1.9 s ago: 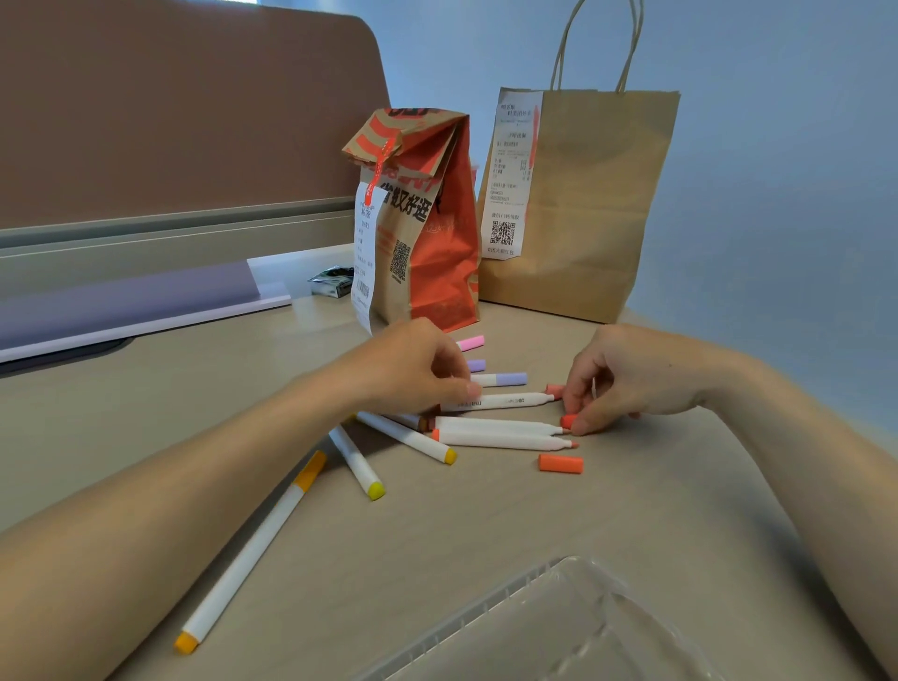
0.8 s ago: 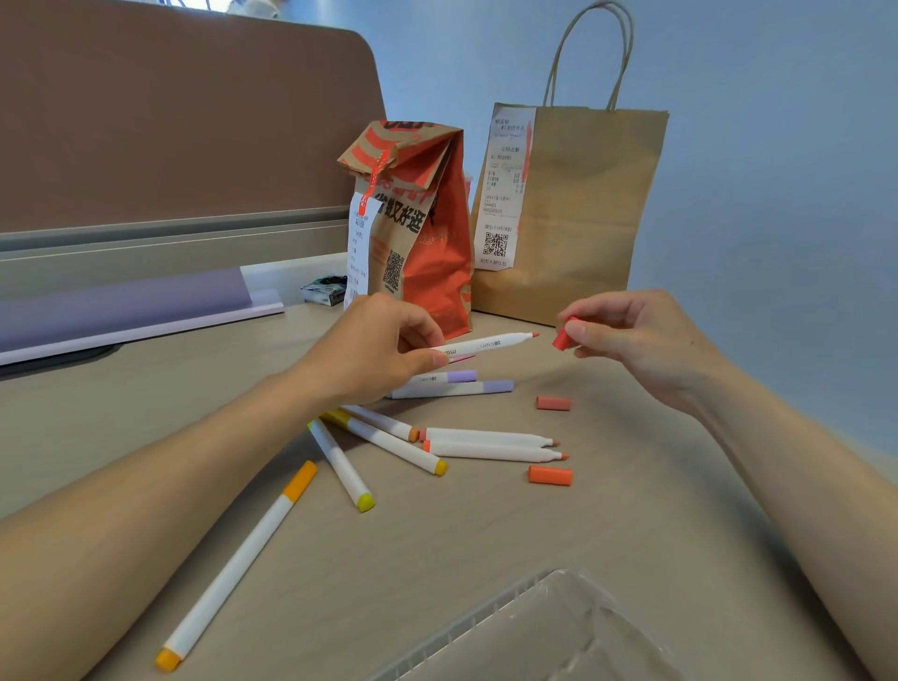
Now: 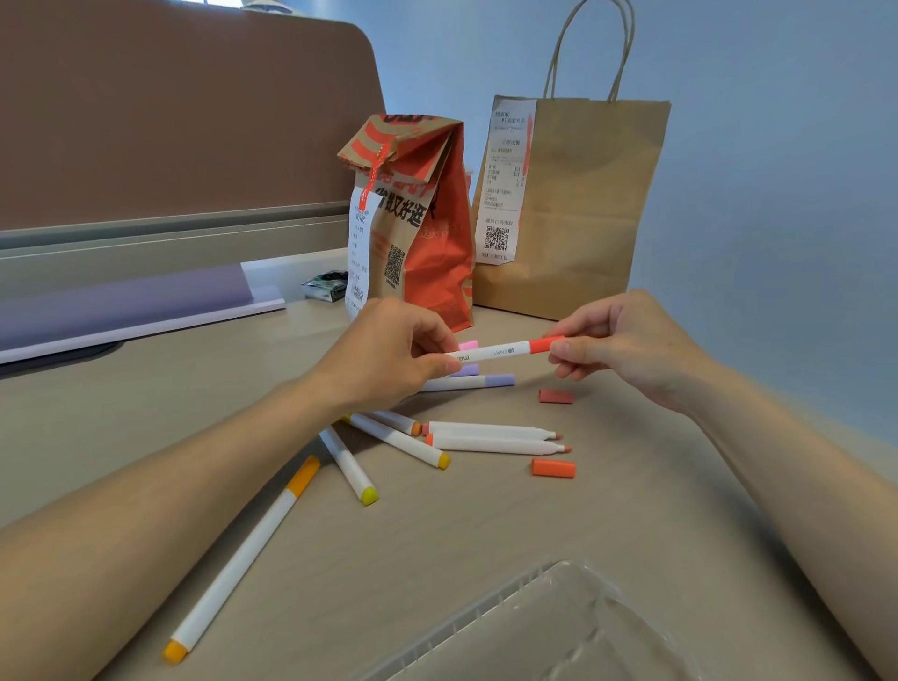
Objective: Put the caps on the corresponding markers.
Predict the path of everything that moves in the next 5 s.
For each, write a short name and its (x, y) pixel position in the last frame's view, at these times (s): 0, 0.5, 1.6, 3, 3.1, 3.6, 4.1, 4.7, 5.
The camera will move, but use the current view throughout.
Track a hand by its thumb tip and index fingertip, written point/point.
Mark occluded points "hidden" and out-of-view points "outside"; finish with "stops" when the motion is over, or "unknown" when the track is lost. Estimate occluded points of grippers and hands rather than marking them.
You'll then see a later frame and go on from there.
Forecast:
white marker with red tip: (484, 354) (475, 368) (480, 392) stops
red marker cap: (546, 344) (529, 358) (521, 387) stops
white marker with salmon-pink tip: (491, 430) (491, 430) (484, 407) (487, 391) (485, 393) (484, 405) stops
salmon-pink marker cap: (556, 396) (556, 396) (559, 389) (546, 387) (544, 388) (537, 403) stops
white marker with orange tip: (497, 445) (497, 445) (497, 445) (497, 445) (497, 445) (497, 445) (497, 446) (455, 389) (458, 386)
orange marker cap: (553, 468) (553, 468) (553, 468) (553, 468) (553, 468) (553, 468) (550, 466) (545, 382) (546, 368)
left hand: (462, 361)/(459, 354) (453, 374)/(449, 368) (465, 407)/(452, 405) (476, 397)/(473, 382) (475, 396)/(472, 383) (467, 408)/(458, 404) (499, 452)/(470, 435) (460, 393)/(442, 405) (461, 392)/(443, 399)
right hand: (553, 351)/(544, 345) (550, 354)/(544, 344) (547, 390)/(556, 392) (557, 388)/(550, 386) (556, 388)/(547, 387) (541, 399)/(538, 397) (537, 477)/(560, 455) (548, 398)/(545, 398) (556, 387)/(544, 367)

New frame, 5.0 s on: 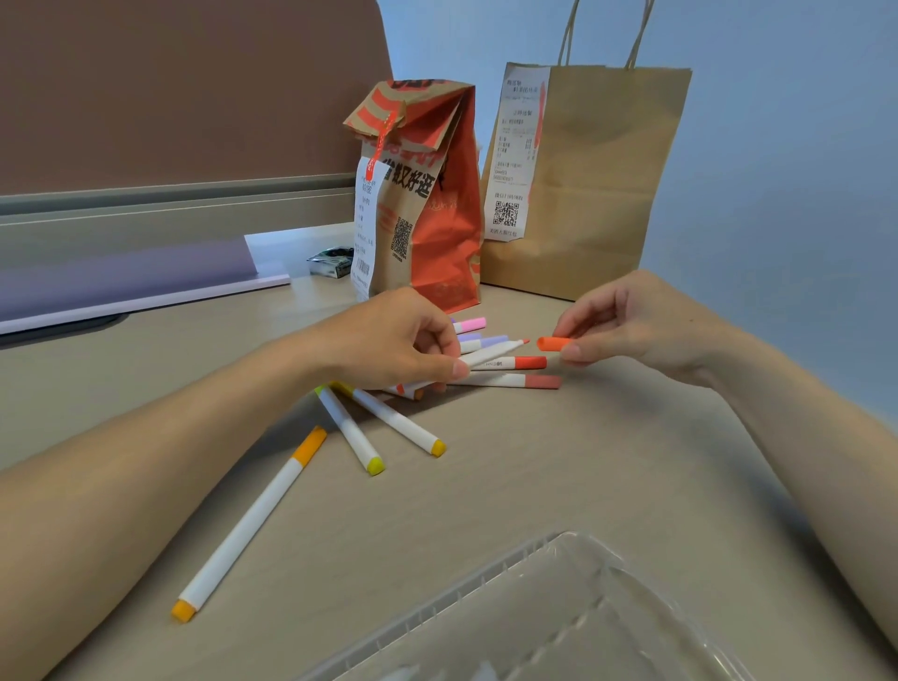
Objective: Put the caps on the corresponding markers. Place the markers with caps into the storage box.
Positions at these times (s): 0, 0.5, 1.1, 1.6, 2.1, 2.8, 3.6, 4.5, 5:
white marker with red tip: (494, 364) (494, 364) (494, 364) (494, 364) (494, 364) (494, 364) (474, 371) (480, 331) (328, 499)
red marker cap: (530, 362) (530, 362) (530, 362) (530, 362) (530, 362) (526, 362) (521, 362) (444, 355) (354, 346)
white marker with orange tip: (466, 361) (473, 365) (479, 362) (481, 347) (498, 359) (488, 414) (507, 433) stops
orange marker cap: (556, 344) (546, 350) (532, 354) (528, 331) (546, 316) (529, 391) (558, 426) stops
clear plastic hinged storage box: (533, 621) (533, 621) (533, 621) (533, 621) (533, 621) (533, 621) outside (282, 680) (281, 680)
left hand: (469, 366)/(450, 373) (478, 371)/(460, 377) (475, 371)/(465, 369) (477, 356)/(469, 356) (484, 343)/(470, 354) (303, 638)/(259, 584) (298, 543)/(296, 553) (304, 512)/(310, 536) (254, 498)/(293, 509)
right hand: (566, 362)/(554, 342) (553, 359)/(539, 346) (544, 357)/(537, 349) (537, 324)/(528, 325) (537, 318)/(531, 316) (519, 382)/(522, 381) (523, 359)/(518, 375) (526, 335)/(524, 346) (324, 332)/(332, 372)

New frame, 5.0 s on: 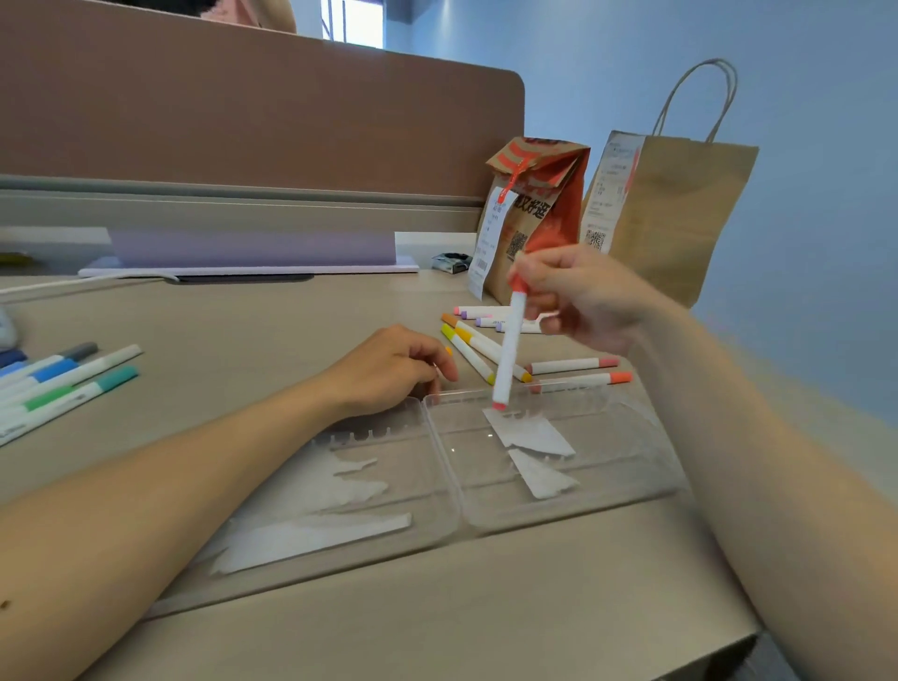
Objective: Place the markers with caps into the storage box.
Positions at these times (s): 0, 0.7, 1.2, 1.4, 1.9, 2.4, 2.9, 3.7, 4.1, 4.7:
white marker with red tip: (511, 341) (464, 435) (454, 451) (452, 456) stops
red marker cap: (519, 282) (455, 371) (437, 403) (434, 407) stops
white marker with orange tip: (578, 382) (578, 382) (578, 382) (578, 382) (578, 382) (578, 382) (578, 382) (571, 379) (581, 317) (631, 315)
orange marker cap: (620, 378) (620, 378) (620, 378) (620, 378) (620, 378) (620, 378) (620, 378) hidden hidden (666, 279)
left hand: (430, 374)/(450, 385) (427, 372)/(449, 371) (430, 374)/(451, 367) (440, 377)/(449, 373) (456, 421)/(442, 397) (458, 428)/(443, 401) (421, 358)/(391, 360) (507, 327)/(483, 323) (508, 304)/(497, 302) (579, 353)/(545, 348)
right hand: (509, 270)/(506, 294) (443, 387)/(443, 363) (435, 422)/(447, 391) (442, 420)/(462, 395) (528, 329)/(553, 341) (518, 350)/(529, 362) (553, 337)/(547, 344) (601, 384)/(600, 375) (610, 327)/(609, 331) (650, 269)/(639, 289)

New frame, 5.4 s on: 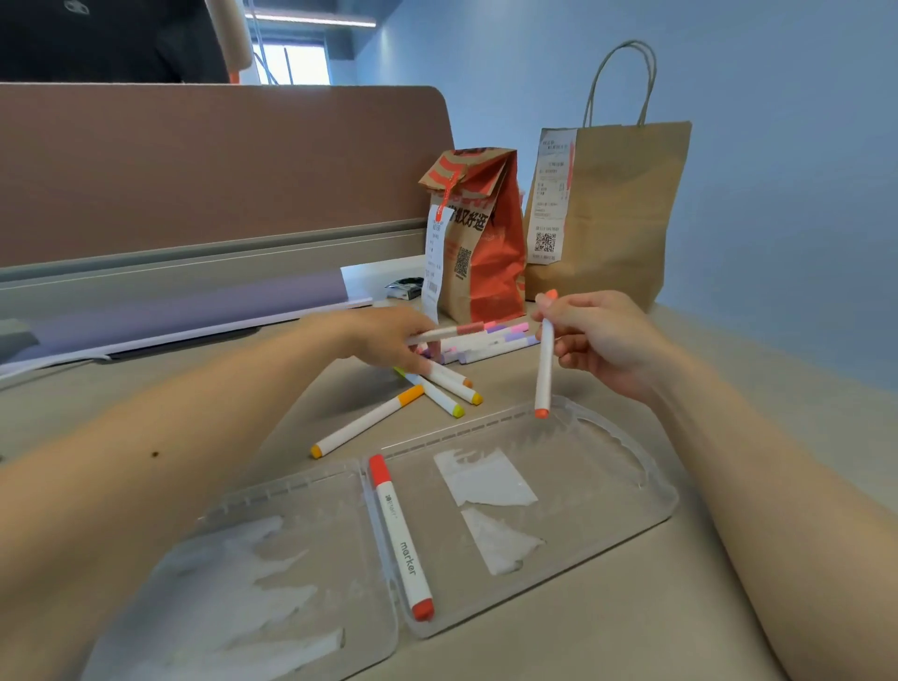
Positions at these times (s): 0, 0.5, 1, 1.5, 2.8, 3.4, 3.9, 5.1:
white marker with salmon-pink tip: (435, 334) (407, 316) (335, 346) (321, 365) (309, 356) (315, 358) stops
salmon-pink marker cap: (470, 327) (436, 299) (344, 310) (325, 324) (304, 318) (311, 321) stops
white marker with orange tip: (546, 357) (503, 400) (421, 520) (413, 522) (418, 525) (417, 524) stops
orange marker cap: (550, 299) (489, 338) (383, 454) (371, 464) (385, 469) (386, 468) (395, 460) (395, 460)
white marker with ochre-brown cap: (442, 369) (442, 369) (442, 369) (442, 369) (442, 369) (442, 369) (429, 370) (444, 497)
left hand: (434, 364)/(436, 360) (420, 325)/(412, 347) (341, 353)/(358, 373) (328, 367)/(347, 384) (314, 354)/(339, 378) (318, 360)/(345, 382) stops
right hand: (532, 298)/(528, 321) (472, 346)/(474, 340) (381, 475)/(396, 424) (386, 496)/(411, 460) (402, 522)/(428, 495) (406, 540)/(443, 507) (437, 384)/(443, 384) (407, 513)/(452, 530)

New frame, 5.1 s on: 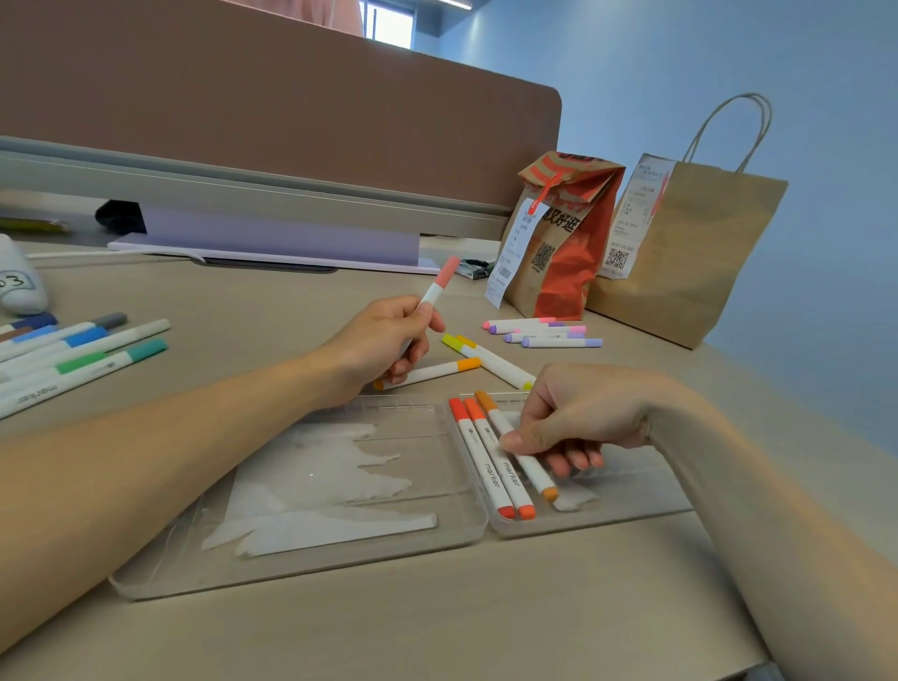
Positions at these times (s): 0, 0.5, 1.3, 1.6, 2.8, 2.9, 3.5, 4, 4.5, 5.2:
white marker with salmon-pink tip: (427, 303) (428, 305) (430, 303) (409, 283) (421, 291) (421, 292) (426, 298) stops
salmon-pink marker cap: (448, 271) (451, 273) (452, 273) (428, 245) (443, 261) (444, 262) (451, 266) (455, 269) stops
white marker with amber cap: (429, 372) (429, 372) (429, 372) (424, 372) (528, 435) (527, 435) (533, 453) (531, 456) (529, 448) (529, 448)
white marker with yellow cap: (498, 361) (498, 361) (498, 361) (498, 361) (498, 361) (498, 361) (498, 361) (498, 361) (493, 361) (547, 322)
left hand: (426, 306)/(443, 332) (430, 307)/(445, 333) (430, 308)/(446, 334) (418, 286)/(427, 311) (429, 293)/(437, 322) (429, 294)/(437, 322) (435, 299)/(440, 326) (438, 301)/(442, 329) stops
right hand: (493, 448)/(534, 468) (495, 460)/(535, 461) (497, 359)/(525, 378) (464, 368)/(454, 348) (496, 393)/(506, 397) (502, 408)/(515, 405) (501, 426)/(539, 410) (518, 442)/(534, 412) (500, 361)/(515, 374) (536, 333)/(535, 335)

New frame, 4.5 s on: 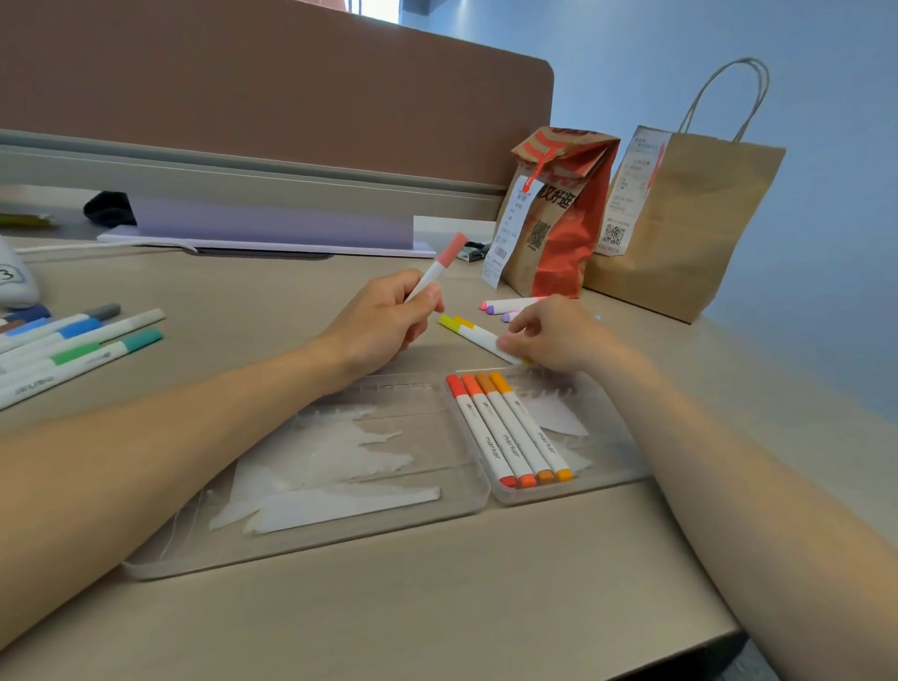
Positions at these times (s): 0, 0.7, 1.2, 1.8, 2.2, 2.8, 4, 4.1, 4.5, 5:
white marker with yellow cap: (491, 338) (544, 298) (551, 399) (543, 416) stops
white marker with lime-yellow cap: (480, 340) (480, 340) (480, 340) (480, 340) (480, 340) (465, 340) (564, 407) (562, 413) (564, 410) (574, 421)
right hand: (498, 340)/(513, 352) (534, 311)/(533, 312) (530, 407)/(557, 413) (524, 415)/(555, 422) (522, 419)/(560, 409) (459, 341)/(486, 353) (545, 415)/(571, 427) (546, 420)/(576, 432) (542, 420)/(583, 424) (530, 424)/(573, 422)

